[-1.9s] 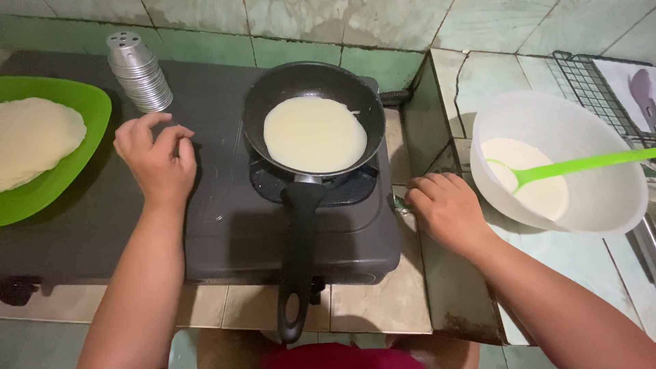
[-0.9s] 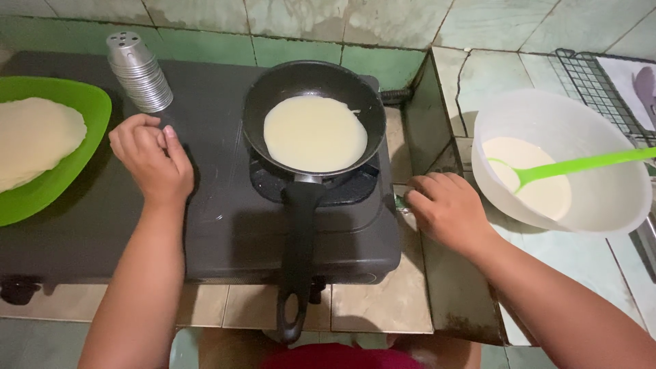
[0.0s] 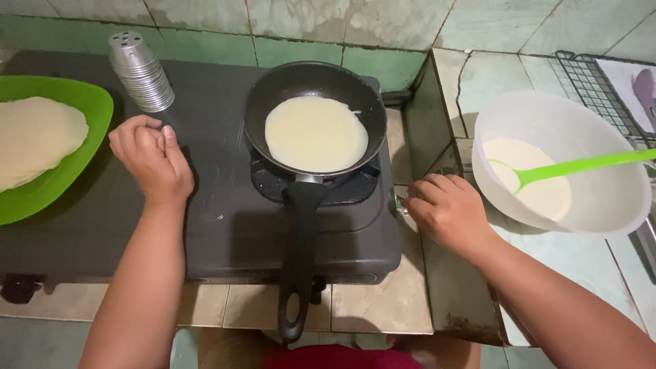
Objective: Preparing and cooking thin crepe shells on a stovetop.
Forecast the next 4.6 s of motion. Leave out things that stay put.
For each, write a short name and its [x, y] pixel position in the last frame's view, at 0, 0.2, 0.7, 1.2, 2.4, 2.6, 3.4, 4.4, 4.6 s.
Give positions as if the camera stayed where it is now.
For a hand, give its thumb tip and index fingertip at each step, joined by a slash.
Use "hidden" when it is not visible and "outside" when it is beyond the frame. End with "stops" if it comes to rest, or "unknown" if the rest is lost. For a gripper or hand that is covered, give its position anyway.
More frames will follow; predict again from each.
left hand: [169, 130]/[165, 146] [168, 131]/[164, 146] [169, 136]/[165, 145] [177, 139]/[184, 143] [174, 145]/[185, 147] [174, 143]/[184, 145] [180, 137]/[175, 149] [179, 144]/[182, 144] [176, 145]/[182, 145]
right hand: [410, 206]/[414, 204] [409, 206]/[413, 204] [414, 207]/[406, 199] [416, 206]/[414, 196] [414, 203]/[415, 201] [417, 203]/[415, 198] [419, 198]/[421, 194] [428, 204]/[408, 176] [430, 204]/[407, 174]

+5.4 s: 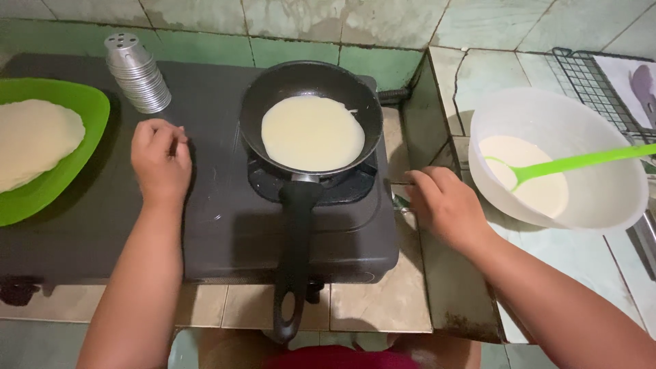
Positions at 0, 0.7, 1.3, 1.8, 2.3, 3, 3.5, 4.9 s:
left hand: [178, 140]/[179, 142] [189, 143]/[184, 145] [188, 144]/[190, 139] [188, 143]/[192, 136] [190, 144]/[194, 139] [187, 136]/[182, 133] [171, 137]/[155, 102] [248, 318]/[248, 307]
right hand: [414, 192]/[410, 172] [417, 193]/[417, 191] [421, 197]/[420, 193] [420, 193]/[420, 190] [422, 199]/[418, 190] [421, 195]/[416, 188] [415, 192]/[415, 178] [418, 197]/[418, 185]

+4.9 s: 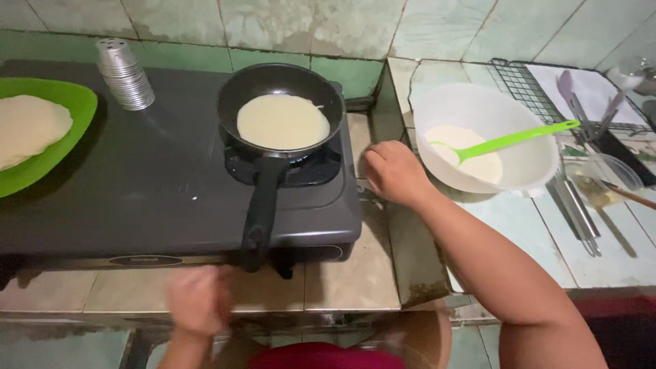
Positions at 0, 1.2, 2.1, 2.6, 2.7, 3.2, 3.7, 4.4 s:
left hand: [222, 287]/[222, 277] [595, 194]/[552, 144] [558, 177]/[543, 170] [563, 172]/[555, 172] [559, 171]/[552, 171] [564, 180]/[563, 168] [563, 180]/[555, 168] [571, 182]/[540, 173]
right hand: [370, 171]/[368, 159] [504, 121]/[512, 115] [504, 114]/[521, 140] [491, 110]/[509, 139] [489, 110]/[509, 140] [477, 119]/[492, 134] [479, 127]/[492, 138] [475, 126]/[491, 139]

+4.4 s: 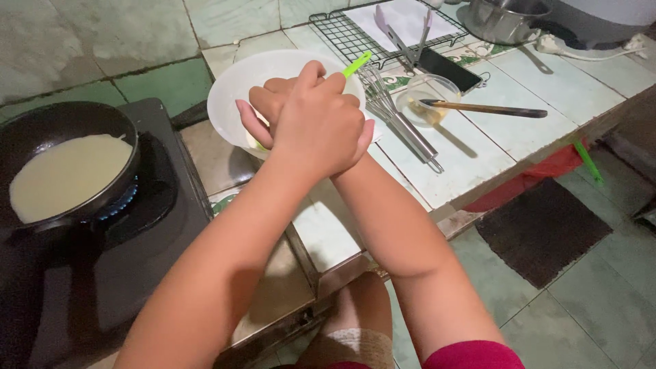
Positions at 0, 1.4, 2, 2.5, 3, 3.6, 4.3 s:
left hand: [362, 125]/[336, 127] [351, 145]/[343, 143] [341, 145]/[327, 127] [353, 158]/[351, 155] [342, 181]/[338, 177] outside outside
right hand: [243, 108]/[271, 113] [224, 124]/[260, 135] [222, 144]/[261, 143] [217, 152]/[258, 148] [208, 173]/[250, 174] [195, 204]/[227, 207] [223, 194]/[236, 188]

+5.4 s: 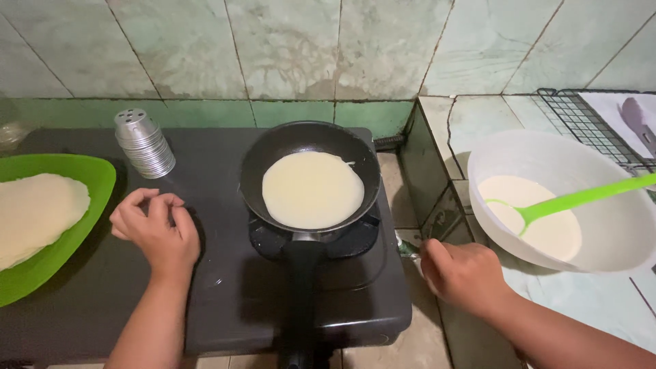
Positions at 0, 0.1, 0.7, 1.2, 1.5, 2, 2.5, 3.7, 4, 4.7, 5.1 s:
left hand: [174, 206]/[178, 210] [175, 206]/[179, 210] [179, 206]/[180, 209] [178, 207]/[178, 208] [177, 210]/[176, 207] [182, 211]/[178, 202] [187, 209]/[181, 203] [195, 206]/[198, 188] [194, 209]/[197, 194] [188, 210]/[183, 208] [178, 201]/[171, 202]
right hand: [424, 256]/[435, 259] [424, 257]/[435, 258] [431, 254]/[435, 255] [431, 261]/[437, 261] [430, 259]/[439, 262] [430, 256]/[441, 259] [419, 255]/[443, 261] [431, 271]/[416, 262] [424, 265]/[426, 261] stops

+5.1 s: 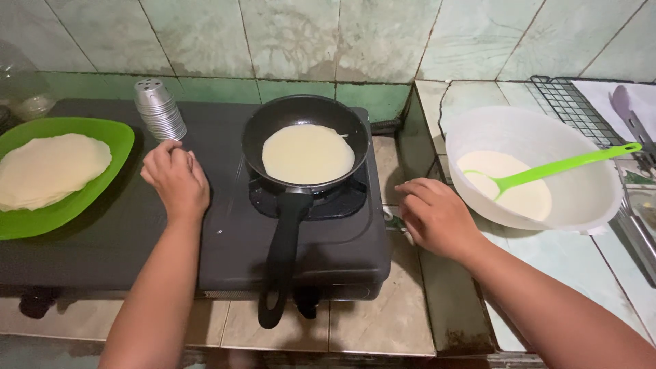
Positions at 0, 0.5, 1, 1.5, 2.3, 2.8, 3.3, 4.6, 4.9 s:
green plate with a stack of crepes: [50, 173] [50, 173] [50, 173] [50, 173] [32, 193] outside outside [543, 333] [543, 320]
left hand: [192, 156]/[187, 156] [193, 157]/[187, 154] [142, 172]/[122, 158] [15, 217]/[44, 231] [19, 257]/[4, 238] outside unknown
right hand: [406, 214]/[407, 207] [411, 210]/[413, 203] [406, 208]/[415, 198] [386, 260]/[395, 254] outside outside outside/[647, 365] [651, 341]/[625, 335] [648, 331]/[639, 329]

